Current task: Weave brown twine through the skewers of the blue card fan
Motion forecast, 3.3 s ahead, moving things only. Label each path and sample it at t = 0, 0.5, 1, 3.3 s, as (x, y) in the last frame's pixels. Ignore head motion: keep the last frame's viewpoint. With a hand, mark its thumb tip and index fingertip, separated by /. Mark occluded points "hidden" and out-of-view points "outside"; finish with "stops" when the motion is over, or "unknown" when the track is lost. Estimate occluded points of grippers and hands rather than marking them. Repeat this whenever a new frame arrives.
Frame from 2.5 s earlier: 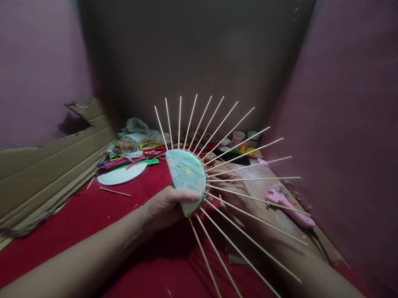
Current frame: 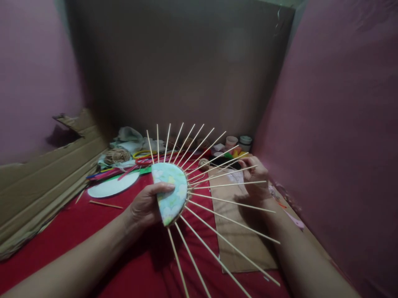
blue card fan with skewers: (172, 190) (173, 192) (172, 192) (168, 175)
brown twine strand: (221, 170) (226, 169) (206, 178) (205, 173)
left hand: (175, 190)/(181, 179) (176, 192)/(185, 180) (172, 191)/(180, 185) (170, 168)/(170, 161)
right hand: (240, 161)/(239, 164) (253, 155)/(250, 158) (216, 185)/(214, 188) (186, 201)/(185, 177)

